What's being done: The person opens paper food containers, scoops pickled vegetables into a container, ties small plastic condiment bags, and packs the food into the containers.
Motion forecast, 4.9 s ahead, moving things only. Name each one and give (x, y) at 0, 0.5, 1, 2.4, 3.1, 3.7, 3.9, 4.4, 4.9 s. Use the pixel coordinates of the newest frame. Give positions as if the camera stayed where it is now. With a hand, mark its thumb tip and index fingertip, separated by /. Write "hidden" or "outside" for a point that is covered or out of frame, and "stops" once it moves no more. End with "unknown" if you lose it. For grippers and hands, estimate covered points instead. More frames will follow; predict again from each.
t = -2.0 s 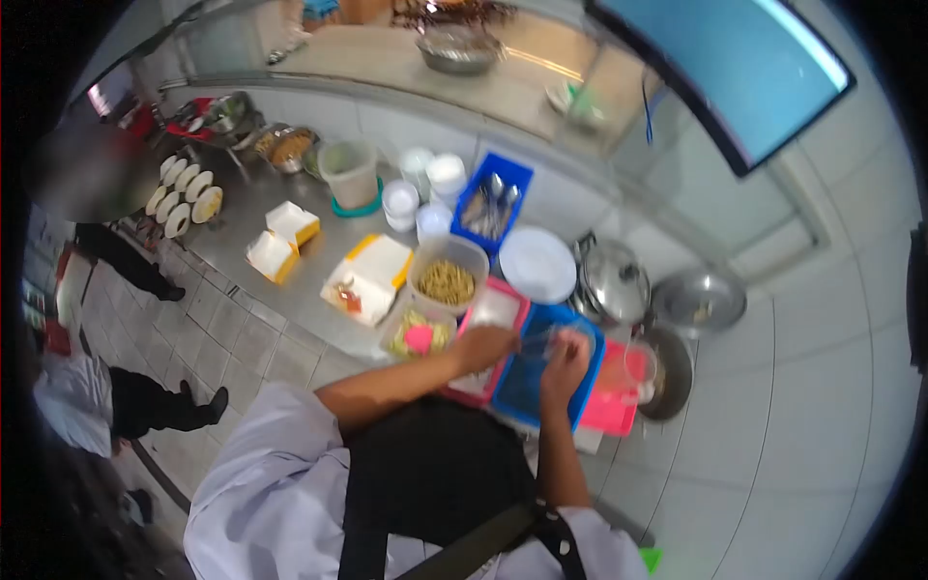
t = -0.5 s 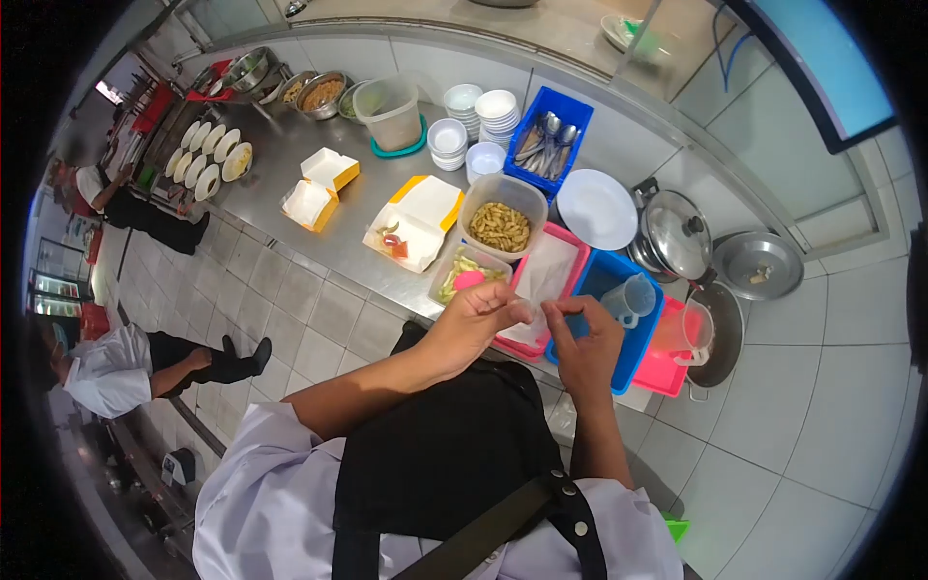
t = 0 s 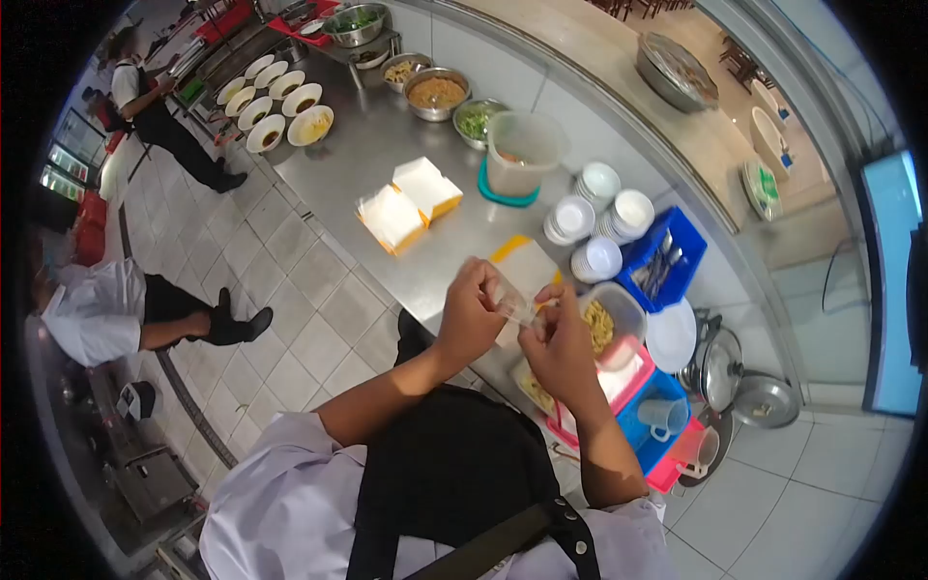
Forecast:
small clear plastic bag: (515, 302) (368, 153) (342, 148) (439, 126) (457, 235) (654, 467) (659, 472) (654, 457) (657, 463)
large clear plastic jug: (693, 449) (693, 449) (693, 449) (693, 449) (693, 449) (696, 449) (723, 459) (712, 445) (690, 443)
left hand: (512, 302)/(496, 299) (365, 153)/(358, 154) (337, 146)/(332, 146) (429, 118)/(431, 121) (438, 230)/(433, 230) (648, 458)/(645, 455) (657, 467)/(653, 464) (650, 454)/(648, 452) (652, 461)/(651, 459)
right hand: (520, 326)/(534, 306) (405, 149)/(405, 150) (474, 134)/(481, 134) (451, 136)/(452, 125) (460, 244)/(478, 225) (692, 472)/(692, 470) (725, 483)/(720, 478) (717, 447)/(714, 447) (692, 446)/(688, 446)

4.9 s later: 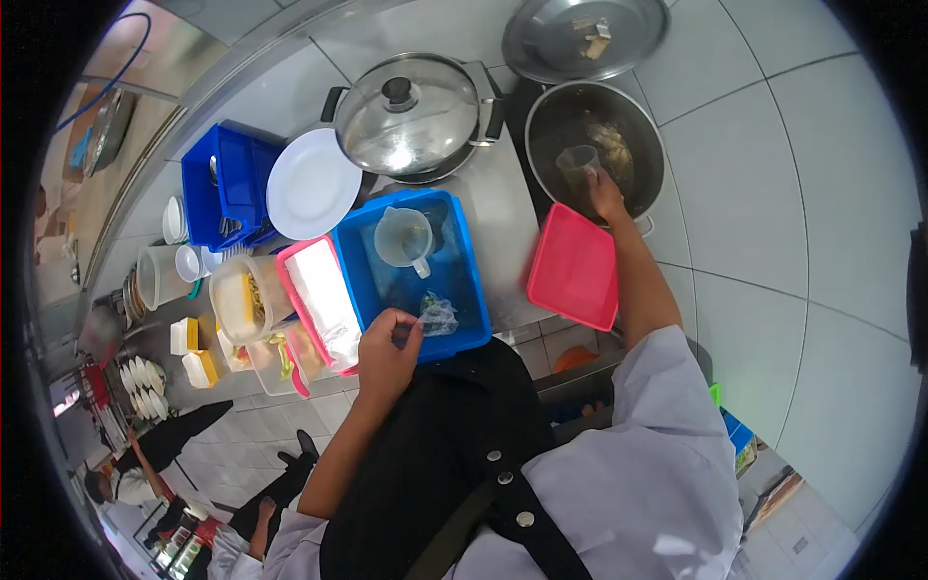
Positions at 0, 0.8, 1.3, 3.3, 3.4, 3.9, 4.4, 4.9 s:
small clear plastic bag: (436, 315) (454, 319) (430, 320) hidden hidden (358, 381) (347, 424) (327, 441)
large clear plastic jug: (579, 170) (571, 148) stops
pink plastic lid: (576, 267) (576, 267) (576, 267) (550, 347) (552, 338) (571, 387) (531, 299) (522, 279)
left hand: (419, 326)/(413, 326) (435, 326)/(430, 328) (420, 326)/(410, 324) (385, 311)/(376, 290) (375, 324)/(366, 302) (331, 388)/(326, 389) (319, 430)/(315, 432) (303, 446)/(301, 447)
right hand: (587, 170)/(591, 169) (677, 313)/(689, 316) (529, 333)/(535, 337) (523, 337)/(527, 329) (529, 336)/(534, 335) (547, 374)/(554, 372) (498, 295)/(500, 278) (506, 275)/(504, 266)

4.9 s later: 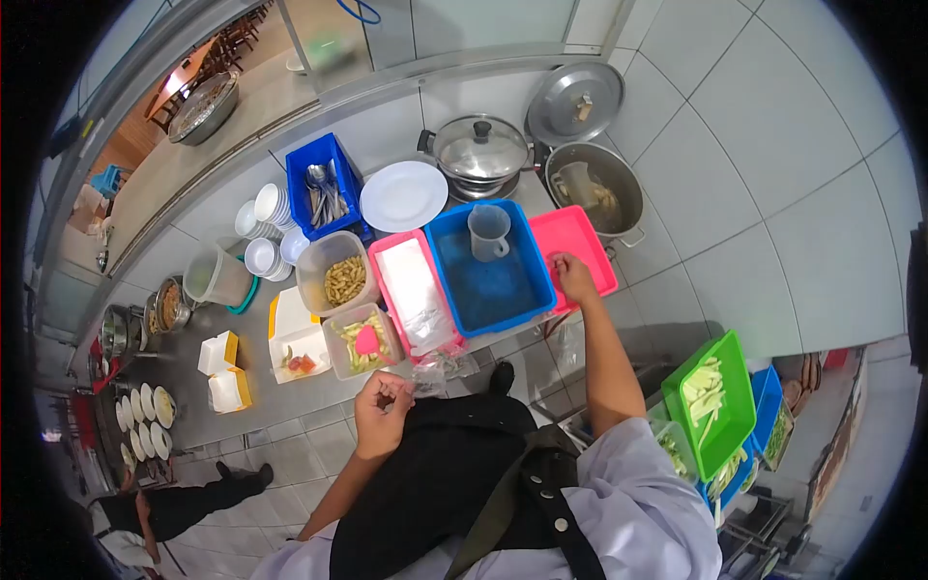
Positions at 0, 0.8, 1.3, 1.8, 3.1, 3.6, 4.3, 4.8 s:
small clear plastic bag: (438, 373) (378, 396) (356, 382) (309, 386) (473, 341) (479, 310) (473, 276) (495, 269)
small clear measuring cup: (489, 232) (489, 232) (489, 232) (489, 232) (489, 232) (489, 232) (490, 226) (602, 164)
left hand: (408, 384)/(404, 387) (359, 400)/(357, 400) (336, 389)/(333, 391) (297, 392)/(294, 392) (460, 349)/(453, 354) (473, 317)/(464, 315) (462, 272)/(457, 272) (483, 268)/(479, 267)
right hand: (557, 260)/(553, 256) (469, 496)/(468, 495) (481, 552)/(482, 544) outside/(239, 571) (490, 546)/(510, 522) (490, 307)/(492, 299) (498, 242)/(499, 247) (619, 166)/(619, 173)

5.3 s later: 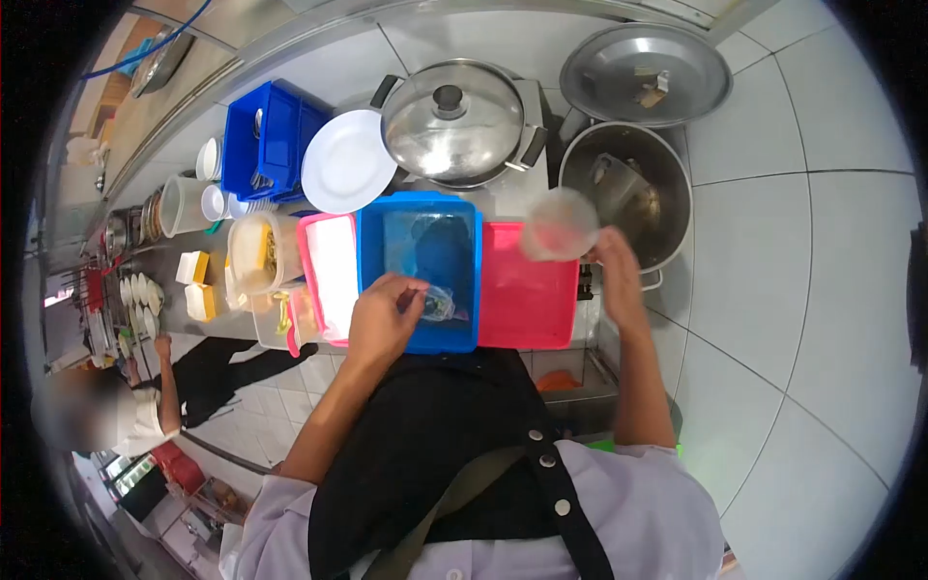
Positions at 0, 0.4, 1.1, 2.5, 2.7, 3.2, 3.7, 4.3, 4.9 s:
small clear plastic bag: (438, 303) (457, 313) (446, 314) (442, 323) (433, 325) (401, 333) (367, 351) (374, 349) (406, 322)
large clear plastic jug: (616, 186) (616, 186) (609, 187) (627, 200) (637, 192) (570, 218) (368, 249) (387, 252) (387, 242)
small clear measuring cup: (558, 226) (514, 254) stops
left hand: (421, 293)/(421, 288) (445, 304)/(444, 298) (433, 308)/(431, 303) (430, 316)/(426, 312) (422, 318)/(419, 314) (390, 325)/(390, 318) (358, 344)/(357, 339) (365, 343)/(363, 339) (397, 317)/(395, 315)
right hand: (598, 242)/(585, 249) (544, 279)/(545, 270) (623, 171)/(625, 171) (646, 191)/(646, 190) (662, 195)/(657, 191) (642, 219)/(631, 204) (377, 261)/(362, 253) (404, 291)/(384, 281) (412, 327)/(423, 309)

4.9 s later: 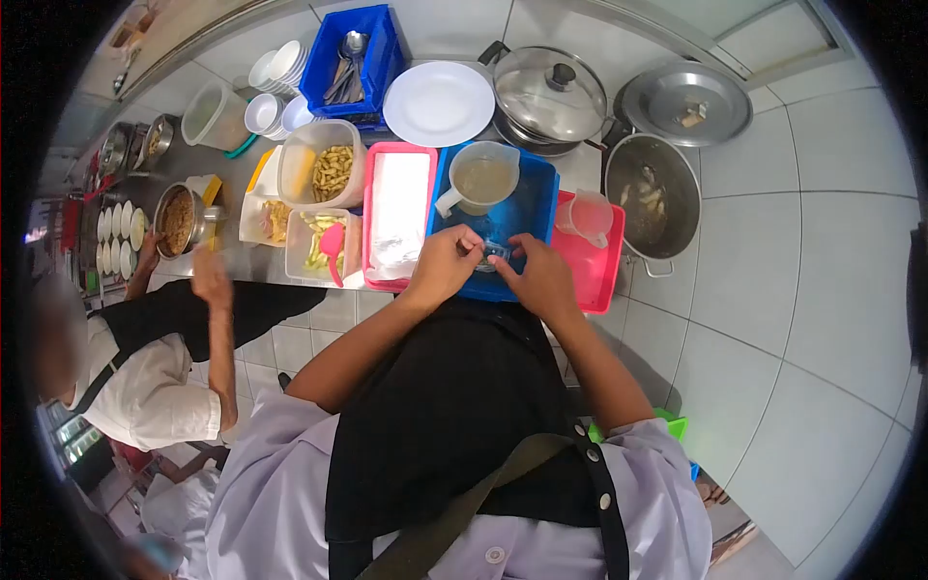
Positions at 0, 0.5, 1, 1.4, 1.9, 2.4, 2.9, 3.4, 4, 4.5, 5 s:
small clear plastic bag: (493, 255) (509, 255) (520, 254) (519, 257) (509, 256) (516, 252) stops
small clear measuring cup: (586, 216) (586, 219) (659, 222) (639, 209) (628, 202) (655, 206) (588, 269) (553, 268) stops
left hand: (482, 250)/(478, 249) (502, 244)/(492, 246) (511, 244)/(503, 246) (510, 249)/(503, 252) (499, 247)/(493, 251) (505, 241)/(498, 244) (517, 238)/(510, 238) stops
right hand: (502, 258)/(515, 244) (578, 244)/(602, 231) (689, 233)/(685, 226) (653, 197)/(653, 201) (618, 216)/(620, 214) (676, 223)/(672, 223) (619, 288)/(610, 290) (579, 282)/(582, 283) stops

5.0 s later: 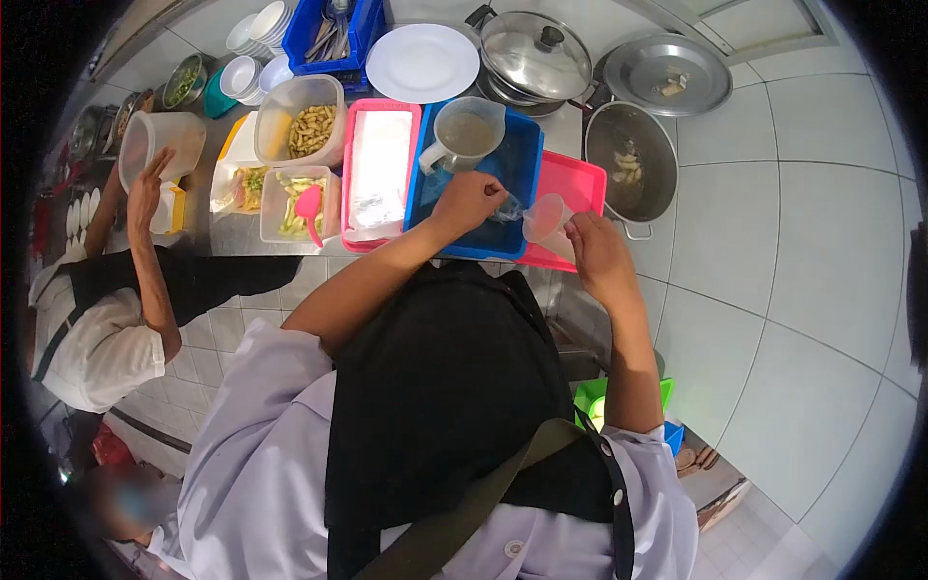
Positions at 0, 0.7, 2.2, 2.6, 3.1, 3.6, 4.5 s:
small clear plastic bag: (508, 209) (506, 208) (501, 213) (486, 205) (463, 198) (351, 183) (349, 194)
small clear measuring cup: (548, 223) (548, 221) (575, 201) (585, 195) (548, 209) (491, 232) (491, 232)
left hand: (506, 193)/(501, 194) (501, 194)/(500, 195) (491, 201)/(491, 200) (469, 194)/(472, 192) (453, 172)/(458, 173) (342, 183)/(347, 181) (340, 195)/(339, 199)
right hand: (570, 228)/(576, 231) (567, 227)/(575, 228) (589, 229)/(579, 228) (594, 220)/(601, 203) (468, 176)/(471, 180) (344, 163)/(354, 164) (353, 188)/(365, 182)

